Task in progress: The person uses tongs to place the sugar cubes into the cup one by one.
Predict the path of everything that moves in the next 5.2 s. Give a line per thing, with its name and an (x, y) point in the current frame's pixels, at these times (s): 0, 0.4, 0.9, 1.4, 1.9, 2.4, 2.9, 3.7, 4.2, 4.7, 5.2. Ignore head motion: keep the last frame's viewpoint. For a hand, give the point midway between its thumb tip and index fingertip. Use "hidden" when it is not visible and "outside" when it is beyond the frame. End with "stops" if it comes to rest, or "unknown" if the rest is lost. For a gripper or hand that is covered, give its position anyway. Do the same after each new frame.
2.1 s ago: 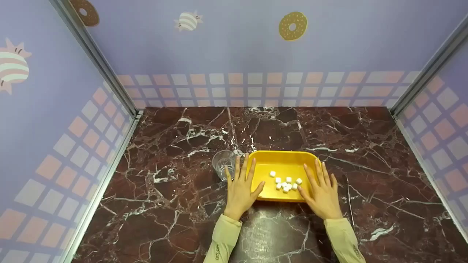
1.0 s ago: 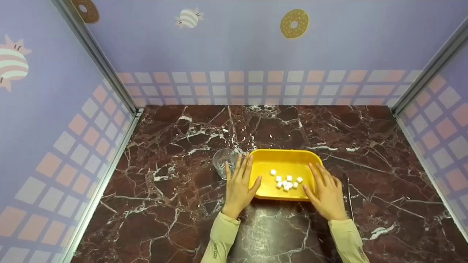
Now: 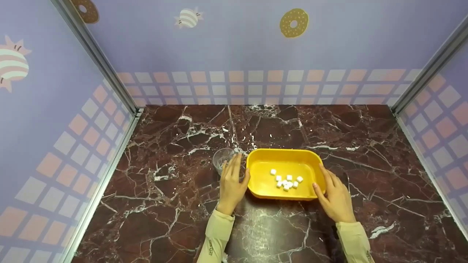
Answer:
left hand: (242, 159) (235, 157) (230, 156) (223, 155) (223, 155) (223, 155) (223, 155) stops
right hand: (313, 172) (319, 171) (325, 171) (329, 171) (337, 173) (345, 178) (347, 184) (342, 189) (338, 192) stops

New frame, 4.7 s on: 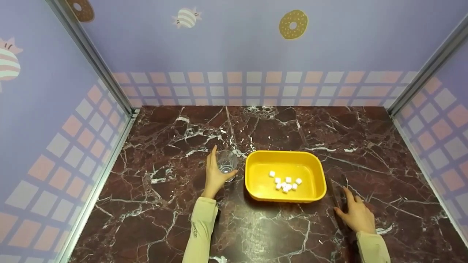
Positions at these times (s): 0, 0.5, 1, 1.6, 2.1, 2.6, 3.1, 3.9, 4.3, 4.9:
clear glass cup: (227, 164) (228, 167) (231, 170) (233, 173) stops
metal tongs: (340, 199) (341, 199) (342, 199) (347, 201) (358, 196) (357, 192) (351, 187) (323, 180) (317, 179) (310, 177)
left hand: (224, 156) (225, 159) (228, 162) (230, 166) stops
right hand: (336, 195) (338, 195) (341, 195) (349, 198) (357, 194) (358, 192) (352, 188) (326, 180) (319, 180) (312, 178)

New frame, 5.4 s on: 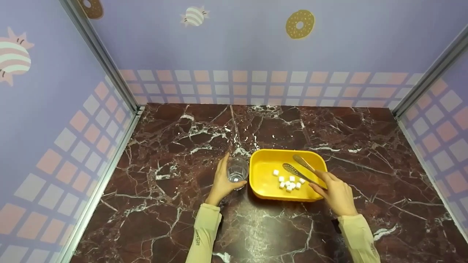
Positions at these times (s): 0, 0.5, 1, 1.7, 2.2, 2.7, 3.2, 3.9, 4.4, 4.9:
metal tongs: (308, 175) (300, 174) (293, 175) (292, 176) (290, 176) (289, 177) (289, 178) (291, 178) (294, 176) (294, 173)
right hand: (309, 174) (301, 174) (294, 174) (292, 175) (289, 176) (290, 177) (291, 178) (293, 180) (295, 177) (296, 175)

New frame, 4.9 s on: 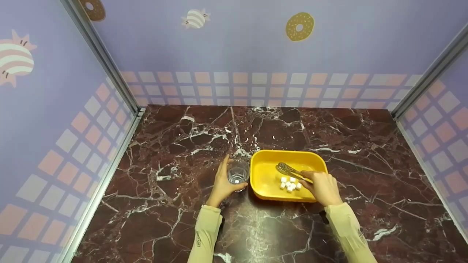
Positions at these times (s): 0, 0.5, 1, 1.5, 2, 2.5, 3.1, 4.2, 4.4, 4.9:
metal tongs: (295, 173) (293, 171) (288, 169) (289, 172) (294, 173) (303, 175) (306, 178) (307, 180) stops
white sugar cube: (280, 168) (277, 165) (269, 190) stops
right hand: (297, 175) (295, 173) (290, 170) (290, 173) (297, 176) (304, 177) (307, 178) (307, 180) stops

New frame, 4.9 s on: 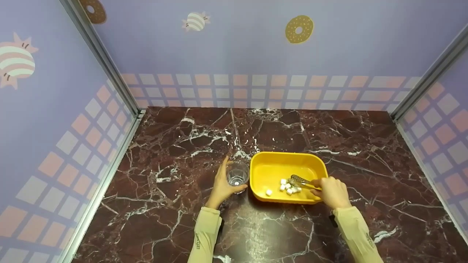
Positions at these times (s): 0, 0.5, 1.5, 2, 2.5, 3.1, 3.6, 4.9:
metal tongs: (307, 184) (306, 184) (306, 180) (304, 177) (299, 175) (289, 172) (280, 171) (258, 171)
white sugar cube: (294, 180) (293, 180) (292, 176) (289, 173) (284, 171) (273, 168) (264, 166) (242, 168)
right hand: (309, 185) (309, 185) (308, 180) (305, 176) (301, 175) (292, 173) (284, 171) (261, 171)

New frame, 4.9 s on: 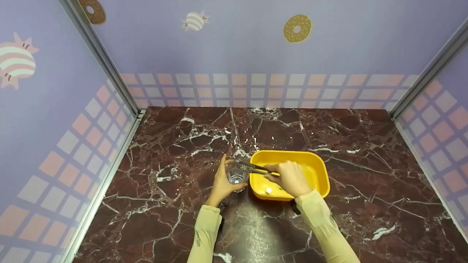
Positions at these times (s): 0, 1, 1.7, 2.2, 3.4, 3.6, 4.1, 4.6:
metal tongs: (257, 169) (252, 171) (255, 168) (269, 166) (292, 168) (297, 169) (310, 172) (313, 174)
white sugar cube: (242, 167) (239, 168) (237, 179) stops
right hand: (261, 169) (255, 171) (261, 168) (272, 167) (295, 169) (300, 169) (311, 172) (314, 175)

